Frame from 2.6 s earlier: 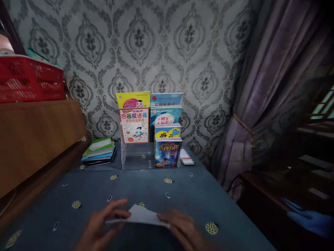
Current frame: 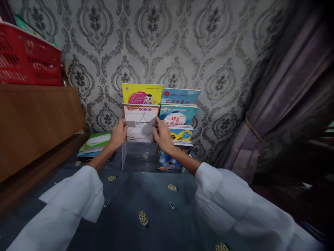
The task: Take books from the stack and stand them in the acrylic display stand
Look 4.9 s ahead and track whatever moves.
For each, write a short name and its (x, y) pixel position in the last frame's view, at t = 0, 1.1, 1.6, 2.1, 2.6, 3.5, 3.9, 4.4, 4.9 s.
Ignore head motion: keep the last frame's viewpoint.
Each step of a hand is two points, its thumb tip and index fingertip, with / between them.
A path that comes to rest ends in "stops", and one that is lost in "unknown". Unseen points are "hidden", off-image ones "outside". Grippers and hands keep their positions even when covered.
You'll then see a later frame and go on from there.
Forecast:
green picture puzzle book: (97, 142) (97, 142) (98, 140) (98, 142) (97, 144) (95, 196) (120, 220) (151, 226) (152, 224)
left hand: (126, 126)/(126, 125) (126, 128)/(125, 129) (110, 147)/(106, 145) (103, 152)/(101, 147) (97, 151)/(99, 151) (77, 229)/(95, 214) outside/(123, 242) outside outside
right hand: (155, 129)/(152, 115) (154, 136)/(152, 123) (153, 161)/(151, 148) (150, 188)/(147, 178) (150, 188)/(145, 178) (148, 189)/(144, 179) (146, 192)/(139, 184) (122, 219)/(117, 203) (155, 200)/(152, 185)

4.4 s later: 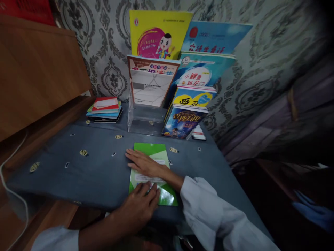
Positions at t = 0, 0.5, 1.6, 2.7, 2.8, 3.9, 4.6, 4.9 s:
green picture puzzle book: (151, 172) (152, 171) (153, 173) (154, 173) (154, 175) (154, 164) stops
left hand: (157, 206)/(160, 192) (156, 206)/(160, 192) (128, 190)/(136, 178) (166, 160)/(170, 152) (167, 168)/(173, 160) (167, 197)/(174, 187) (167, 197)/(175, 187) (165, 194)/(172, 182)
right hand: (128, 165)/(124, 155) (157, 157)/(156, 146) (159, 160)/(159, 149) (172, 151)/(166, 145) (171, 152)/(165, 146) (156, 165)/(149, 160) (150, 149)/(153, 139) (157, 156)/(153, 147)

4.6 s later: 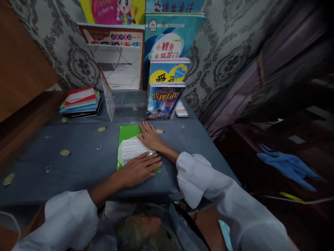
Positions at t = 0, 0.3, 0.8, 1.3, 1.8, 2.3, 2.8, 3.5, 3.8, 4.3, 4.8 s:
green picture puzzle book: (137, 148) (137, 148) (137, 150) (139, 183) (135, 181) (136, 129) (136, 144) stops
left hand: (156, 175)/(163, 164) (153, 173)/(159, 160) (129, 161)/(131, 145) (122, 231)/(129, 180) (99, 192)/(117, 179) (116, 134)/(118, 129) (117, 141)/(119, 138) (130, 132)/(131, 126) (137, 131)/(139, 125) (137, 131)/(139, 125) (139, 132)/(141, 125)
right hand: (137, 135)/(139, 125) (144, 140)/(139, 132) (146, 147)/(140, 140) (162, 210)/(146, 184) (161, 183)/(149, 174) (155, 135)/(157, 140) (152, 140)/(150, 137) (148, 145)/(144, 140) (147, 139)/(143, 135) (144, 131)/(142, 124) (150, 124)/(145, 120)

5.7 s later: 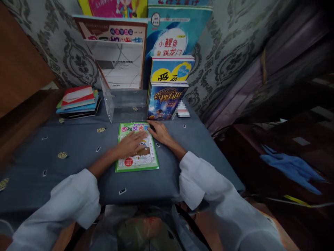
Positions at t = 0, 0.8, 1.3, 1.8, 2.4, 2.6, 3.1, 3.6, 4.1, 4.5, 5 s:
left hand: (144, 146)/(148, 136) (129, 133)/(131, 125) (129, 132)/(131, 125) (130, 134)/(130, 125) (128, 177)/(131, 153) (135, 193)/(140, 163) (154, 178)/(160, 161) (139, 148)/(140, 137) (128, 139)/(125, 129) (123, 129)/(122, 124) (121, 126)/(123, 126)
right hand: (148, 128)/(146, 121) (121, 164)/(116, 153) (140, 144)/(141, 133) (146, 166)/(143, 151) (150, 164)/(144, 150) (156, 158)/(150, 145) (155, 154)/(146, 147) (143, 132)/(142, 124) (145, 141)/(146, 131) (142, 144)/(145, 132) (146, 139)/(147, 129)

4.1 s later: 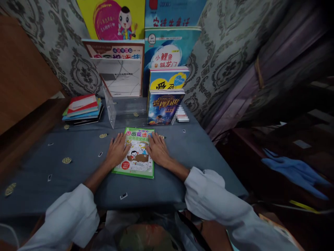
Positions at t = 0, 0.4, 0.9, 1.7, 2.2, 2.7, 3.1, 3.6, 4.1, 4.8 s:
green picture puzzle book: (136, 151) (136, 150) (137, 154) (131, 157) (128, 156) (127, 154) (130, 156) (130, 157) (130, 156) (132, 153)
left hand: (129, 144)/(126, 135) (125, 134)/(124, 129) (122, 132)/(125, 132) (130, 145)/(133, 141) (145, 156)/(141, 141) (142, 152)/(142, 140) (140, 154)/(142, 145) (124, 143)/(124, 135) stops
right hand: (145, 146)/(147, 136) (142, 148)/(145, 137) (147, 144)/(148, 134) (153, 139)/(150, 139) (153, 137)/(148, 136) (154, 136)/(147, 137) (148, 143)/(141, 139) (142, 142)/(143, 133) (137, 180)/(139, 155) (144, 182)/(141, 154)

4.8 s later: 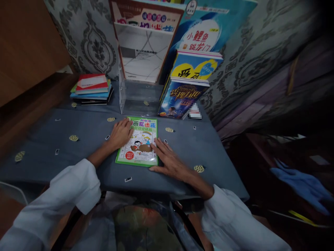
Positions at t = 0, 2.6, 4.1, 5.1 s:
green picture puzzle book: (139, 141) (142, 125) (141, 37) (142, 46)
left hand: (132, 129)/(132, 122) (133, 116)/(130, 105) (121, 33)/(121, 33) (119, 31)/(122, 38)
right hand: (149, 170)/(149, 143) (158, 132)/(156, 125) (162, 56)/(157, 44) (160, 57)/(162, 35)

